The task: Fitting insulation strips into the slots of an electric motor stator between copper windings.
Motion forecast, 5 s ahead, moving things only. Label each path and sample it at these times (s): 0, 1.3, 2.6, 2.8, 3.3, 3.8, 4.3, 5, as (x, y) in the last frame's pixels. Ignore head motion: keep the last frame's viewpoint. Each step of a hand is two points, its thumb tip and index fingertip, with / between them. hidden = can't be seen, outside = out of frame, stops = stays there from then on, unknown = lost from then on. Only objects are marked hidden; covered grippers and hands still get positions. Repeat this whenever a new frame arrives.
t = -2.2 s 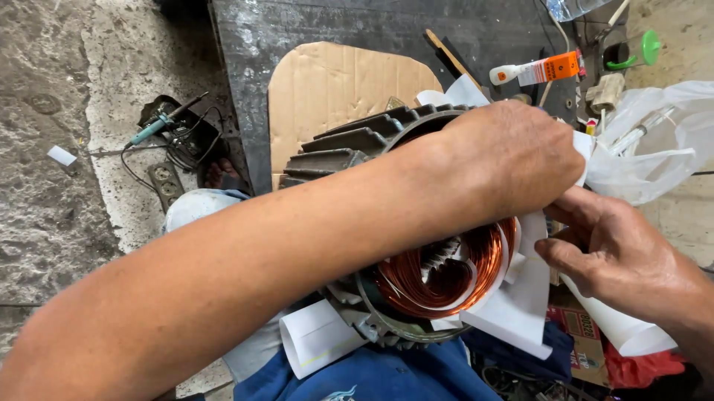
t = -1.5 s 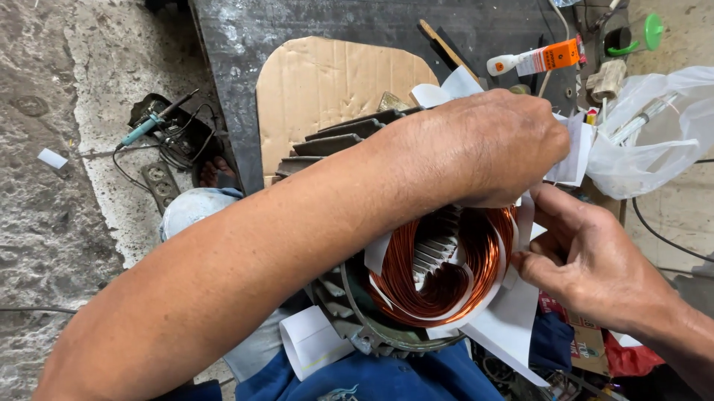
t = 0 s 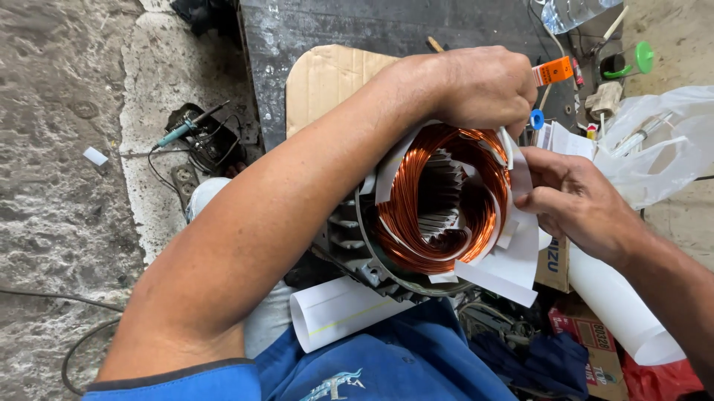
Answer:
left hand: (504, 122)/(498, 132) (510, 115)/(509, 137) (493, 146)/(506, 151) (490, 142)/(502, 150) (500, 128)/(487, 129) stops
right hand: (521, 202)/(522, 201) (526, 201)/(511, 196) (525, 203)/(500, 191) (523, 200)/(496, 186) (522, 198)/(491, 183) (524, 198)/(499, 188) (520, 201)/(501, 192) (520, 197)/(495, 185)

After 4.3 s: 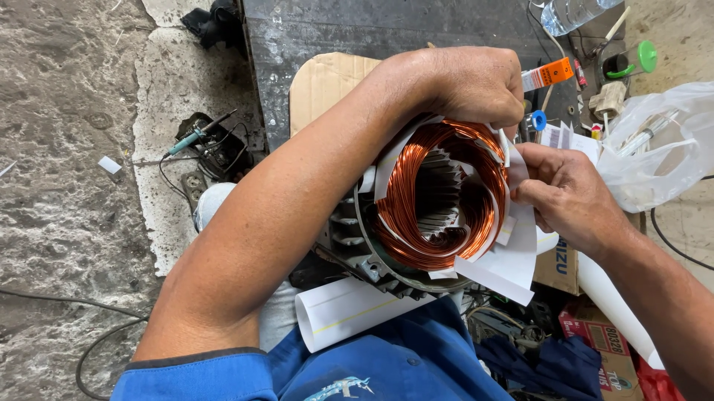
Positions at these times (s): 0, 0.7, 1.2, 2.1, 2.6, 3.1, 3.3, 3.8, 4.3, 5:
white insulation paper sheet: (517, 241) (517, 240) (518, 239) (517, 241) (506, 256) (505, 256) (504, 255) (518, 239) (517, 235) (506, 246)
left hand: (496, 122)/(485, 130) (499, 123)/(483, 126) (479, 134)/(496, 148) (476, 126)/(494, 146) (500, 127)/(503, 138) (496, 126)/(492, 137) (496, 124)/(495, 136) (494, 122)/(496, 138) (506, 118)/(488, 127) (500, 133)/(494, 133)
right hand: (520, 198)/(501, 190) (520, 194)/(495, 183) (521, 190)/(488, 177) (489, 162)/(507, 158) (502, 155)/(503, 163) (506, 157)/(499, 161) (503, 156)/(499, 159) (527, 184)/(542, 149) (520, 175)/(505, 162) (510, 164)/(499, 180)

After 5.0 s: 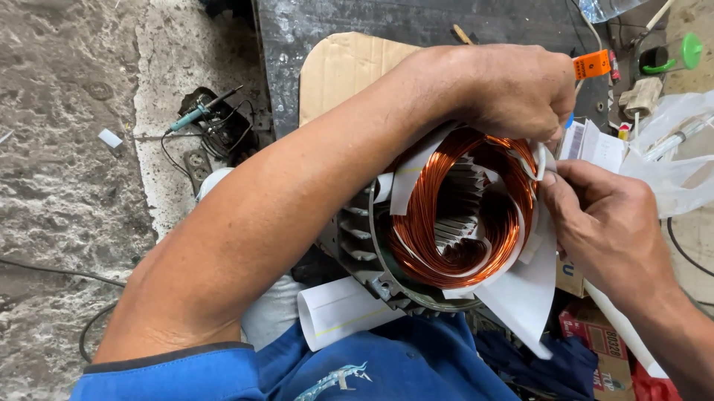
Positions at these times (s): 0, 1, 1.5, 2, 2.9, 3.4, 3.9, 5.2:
left hand: (539, 141)/(532, 139) (520, 130)/(542, 161) (511, 143)/(533, 163) (512, 140)/(540, 156) (499, 150)/(536, 156) (500, 145)/(529, 165) (501, 146)/(530, 163) (504, 148)/(533, 159)
right hand: (546, 175)/(532, 192) (545, 187)/(543, 217) (530, 178)/(525, 211) (539, 176)/(542, 213) (541, 176)/(541, 213) (538, 173)/(519, 192) (539, 173)/(534, 210) (539, 174)/(517, 196)

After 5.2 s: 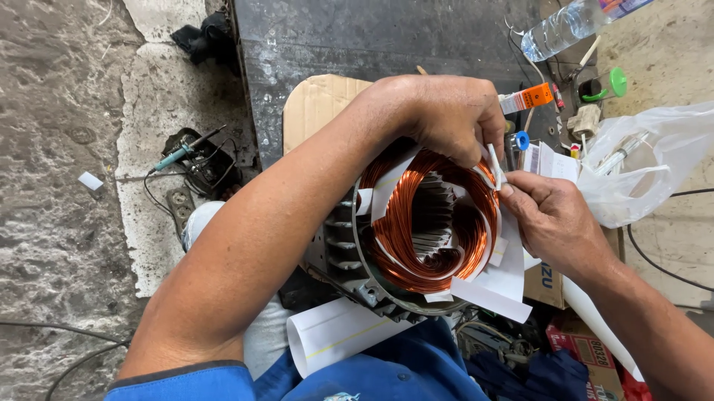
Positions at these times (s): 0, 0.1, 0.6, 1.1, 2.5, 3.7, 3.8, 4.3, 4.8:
left hand: (468, 162)/(494, 171) (467, 157)/(496, 167) (481, 165)/(487, 166) (466, 140)/(488, 159) stops
right hand: (502, 185)/(486, 206) (501, 184)/(485, 205) (502, 194)/(483, 202) (501, 189)/(492, 213) (501, 188)/(508, 220) (499, 188)/(499, 217) (500, 188)/(505, 219) (499, 188)/(483, 204) (499, 189)/(496, 216)

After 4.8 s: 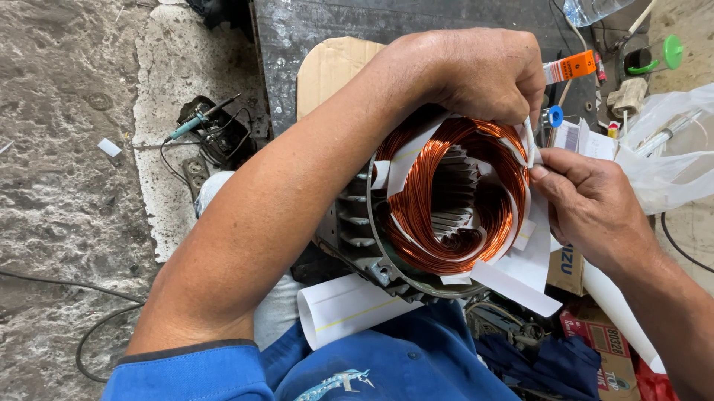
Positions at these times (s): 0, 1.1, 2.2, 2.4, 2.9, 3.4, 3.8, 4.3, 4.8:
motor stator with copper windings: (432, 198) (424, 207) (429, 200) (429, 199) (428, 197) (431, 194) (451, 191) (501, 185) (458, 189)
white insulation paper sheet: (532, 245) (530, 237) (538, 225) (537, 224) (539, 216) (539, 222) (537, 244) (539, 268) (550, 277)
left hand: (505, 110)/(523, 133) (504, 101)/(486, 109) (498, 92)/(482, 109) (488, 89)/(488, 105) (486, 90)/(493, 109) (486, 92)/(475, 104) (505, 101)/(498, 110) (541, 169)/(548, 163) (538, 251)/(514, 208)
right hand: (534, 166)/(528, 196) (528, 169)/(544, 214) (530, 160)/(518, 158) (530, 157)/(517, 151) (528, 155)/(518, 149) (534, 187)/(527, 152) (542, 205)/(541, 162) (558, 206)/(567, 167) (556, 163)/(550, 153)

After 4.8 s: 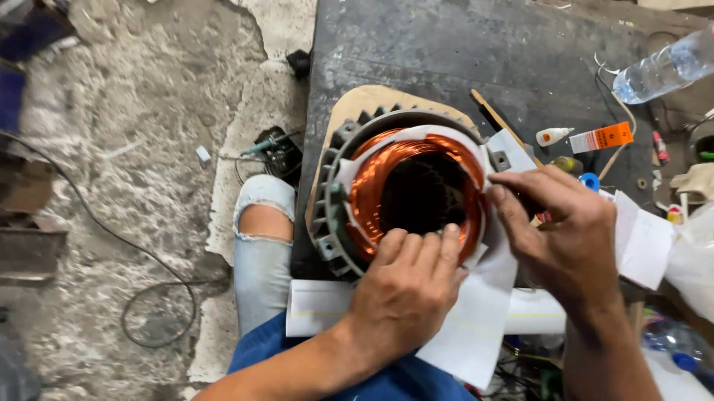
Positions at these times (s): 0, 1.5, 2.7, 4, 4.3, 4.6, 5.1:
motor stator with copper windings: (404, 197) (377, 196) (414, 199) (386, 198) stops
white insulation paper sheet: (480, 299) (472, 281) (486, 286) (489, 220) (488, 215) stops
left hand: (469, 269)/(454, 224) (428, 261)/(433, 222) (467, 267)/(457, 227) (424, 278)/(439, 243) (422, 275)/(434, 245) (419, 271)/(428, 258) (418, 271)/(427, 260)
right hand: (496, 189)/(490, 180) (465, 176)/(463, 175) (477, 252)/(480, 231) (484, 255)/(481, 232) (483, 257)/(488, 235) (477, 250)/(480, 235) (486, 220)/(486, 228)

